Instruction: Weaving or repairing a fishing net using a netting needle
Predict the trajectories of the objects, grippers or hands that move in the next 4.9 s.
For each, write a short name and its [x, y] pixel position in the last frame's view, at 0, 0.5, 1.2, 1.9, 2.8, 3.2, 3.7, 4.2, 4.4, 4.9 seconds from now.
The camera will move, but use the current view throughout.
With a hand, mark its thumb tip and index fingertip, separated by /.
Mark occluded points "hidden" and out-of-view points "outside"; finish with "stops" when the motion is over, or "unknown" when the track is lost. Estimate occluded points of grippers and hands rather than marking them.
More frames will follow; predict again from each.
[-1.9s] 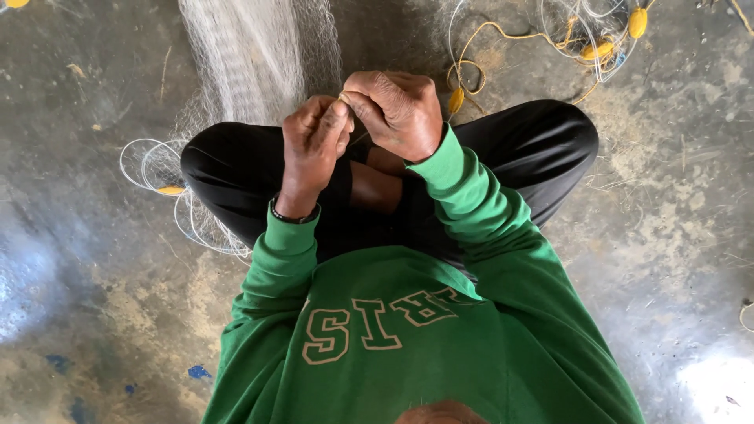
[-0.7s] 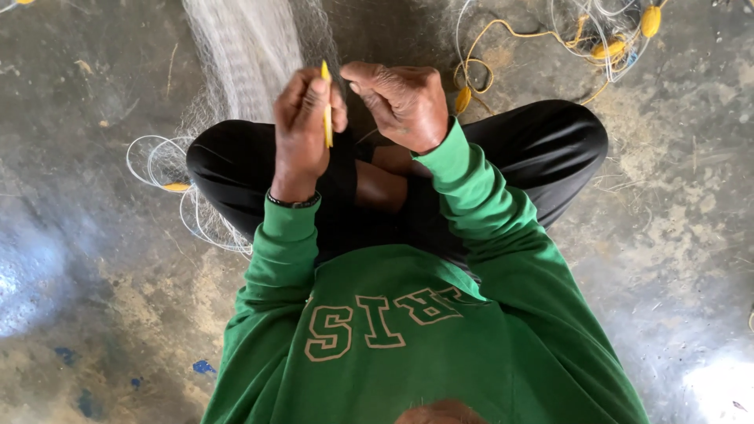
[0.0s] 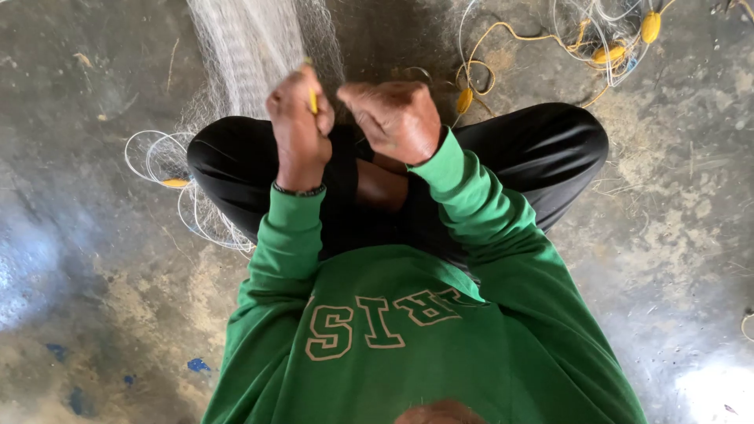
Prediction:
yellow netting needle: [312, 94] [246, 71] [327, 114] [294, 106] [329, 106] [348, 99] [273, 81] [284, 86] [329, 103] [349, 96]
left hand: [311, 85]/[312, 105] [205, 48]/[229, 51] [322, 93]/[331, 110] [287, 77]/[298, 106] [327, 87]/[340, 88] [349, 102]/[359, 109] [240, 49]/[266, 67] [259, 51]/[272, 60] [326, 83]/[338, 92] [352, 100]/[360, 110]
right hand: [353, 99]/[341, 92] [334, 134]/[325, 140] [346, 98]/[340, 89] [344, 113]/[328, 107] [353, 90]/[348, 66] [356, 87]/[356, 81] [335, 127]/[341, 143] [354, 91]/[347, 99] [353, 88]/[348, 76] [361, 83]/[360, 73]

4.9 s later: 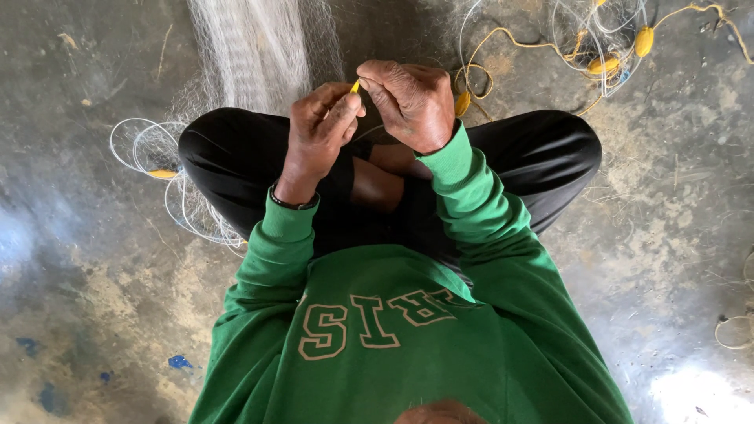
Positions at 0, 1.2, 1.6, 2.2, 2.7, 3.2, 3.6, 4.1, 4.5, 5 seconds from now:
yellow netting needle: [352, 93] [270, 83] [249, 73] [237, 83] [340, 100] [330, 96] [351, 113] [299, 95] [262, 71] [324, 91]
left hand: [355, 96]/[362, 107] [251, 53]/[254, 53] [220, 50]/[222, 58] [203, 53]/[218, 63] [343, 110]/[333, 113] [328, 104]/[331, 107] [347, 106]/[354, 124] [286, 62]/[304, 91] [225, 46]/[246, 50] [322, 75]/[337, 81]
right hand: [366, 80]/[365, 70] [359, 83]/[356, 86] [367, 141]/[331, 157] [390, 102]/[372, 109] [435, 54]/[439, 68] [359, 133]/[368, 128] [362, 86]/[366, 91] [339, 110]/[334, 107] [338, 118]/[315, 121] [346, 86]/[346, 82]

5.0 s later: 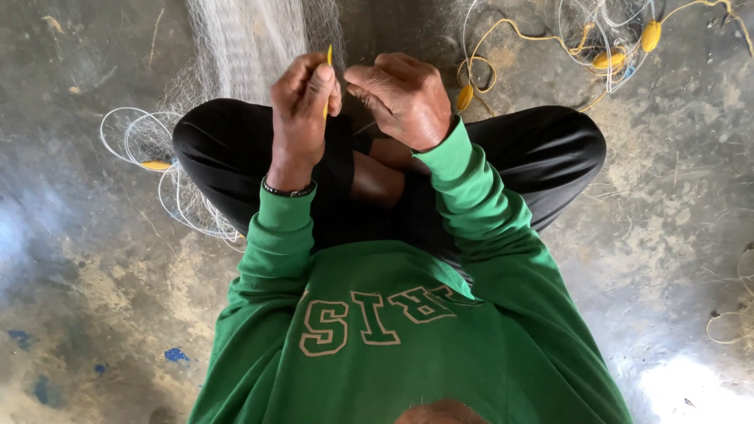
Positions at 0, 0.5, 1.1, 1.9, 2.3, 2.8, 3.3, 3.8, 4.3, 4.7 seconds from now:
yellow netting needle: [328, 85] [349, 88] [284, 72] [344, 91] [348, 86] [309, 88] [274, 68] [346, 87] [335, 73] [282, 66]
left hand: [326, 68]/[340, 74] [351, 94]/[353, 113] [259, 38]/[287, 58] [345, 81]/[350, 91] [350, 96]/[360, 96] [311, 77]/[312, 82] [242, 36]/[264, 43] [340, 87]/[351, 92] [330, 73]/[327, 110] [248, 30]/[271, 45]
right hand: [350, 80]/[350, 75] [358, 74]/[361, 76] [344, 106]/[325, 111] [353, 76]/[352, 54] [359, 76]/[360, 67] [357, 87]/[358, 106] [354, 94]/[333, 100] [358, 73]/[356, 68] [357, 74]/[358, 79] [345, 110]/[328, 117]

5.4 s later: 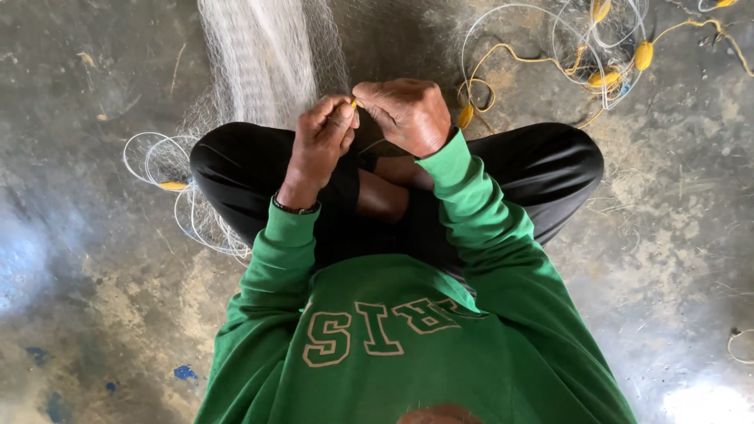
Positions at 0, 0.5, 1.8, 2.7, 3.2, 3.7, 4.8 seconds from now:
yellow netting needle: [352, 107] [293, 100] [317, 104] [286, 90] [329, 110] [357, 110] [341, 105]
left hand: [348, 105]/[358, 111] [276, 65]/[297, 94] [310, 76]/[317, 102] [261, 66]/[264, 71] [334, 92]/[327, 92] [360, 114]/[362, 121] [344, 100]/[350, 101]
right hand: [360, 100]/[357, 94] [348, 129]/[327, 131] [358, 105]/[356, 128] [356, 141]/[336, 150] [364, 98]/[359, 77] [363, 99]/[368, 103] [358, 102]/[353, 82]

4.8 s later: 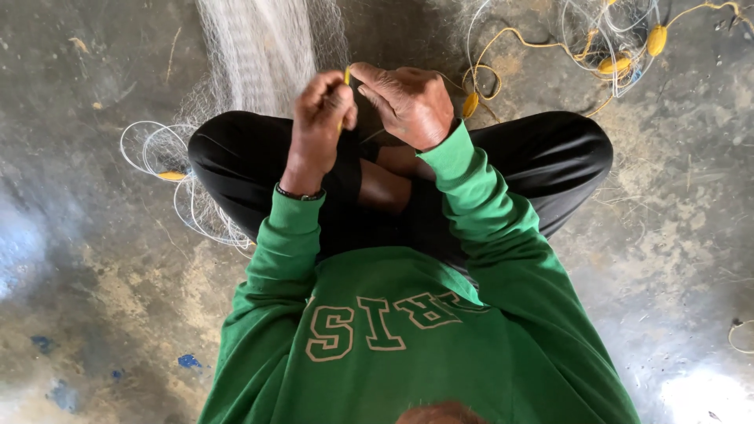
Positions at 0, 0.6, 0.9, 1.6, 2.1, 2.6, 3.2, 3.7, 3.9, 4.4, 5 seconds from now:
yellow netting needle: [344, 92] [318, 95] [286, 79] [350, 86] [354, 94] [291, 79] [317, 97] [355, 96] [354, 94] [282, 72] [347, 88]
left hand: [347, 86]/[353, 87] [323, 89]/[332, 103] [253, 48]/[275, 57] [344, 88]/[362, 100] [359, 99]/[364, 107] [265, 45]/[289, 63] [320, 66]/[318, 79] [353, 100]/[366, 98] [355, 93]/[331, 120] [242, 40]/[268, 52] [345, 91]/[355, 100]
right hand: [361, 88]/[356, 67] [370, 98]/[349, 99] [357, 120]/[332, 128] [363, 88]/[356, 71] [364, 82]/[369, 88] [334, 126]/[331, 121] [363, 84]/[359, 79] [366, 82]/[365, 85] [364, 85]/[362, 75] [348, 128]/[328, 127] [358, 87]/[351, 76]

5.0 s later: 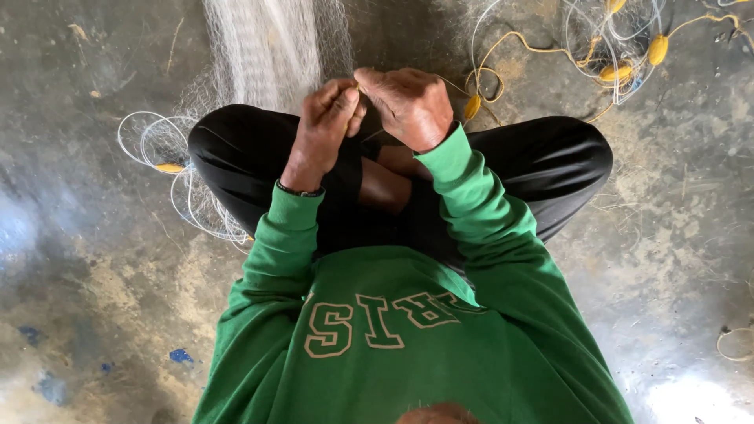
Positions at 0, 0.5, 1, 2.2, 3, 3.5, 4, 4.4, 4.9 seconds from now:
yellow netting needle: [355, 86] [327, 86] [298, 86] [293, 78] [360, 83] [298, 64] [356, 73] [365, 84] [296, 66]
left hand: [353, 89]/[362, 98] [334, 77]/[334, 111] [273, 45]/[296, 58] [263, 46]/[281, 54] [357, 86]/[347, 116] [264, 29]/[283, 41] [352, 78]/[360, 85] [366, 89]/[358, 109] [266, 34]/[283, 46]
right hand: [366, 85]/[360, 74] [368, 85]/[359, 81] [369, 100]/[346, 104] [365, 103]/[343, 116] [369, 79]/[365, 72] [354, 112]/[338, 118] [373, 73]/[369, 60] [374, 72]/[374, 70] [358, 115]/[343, 118]

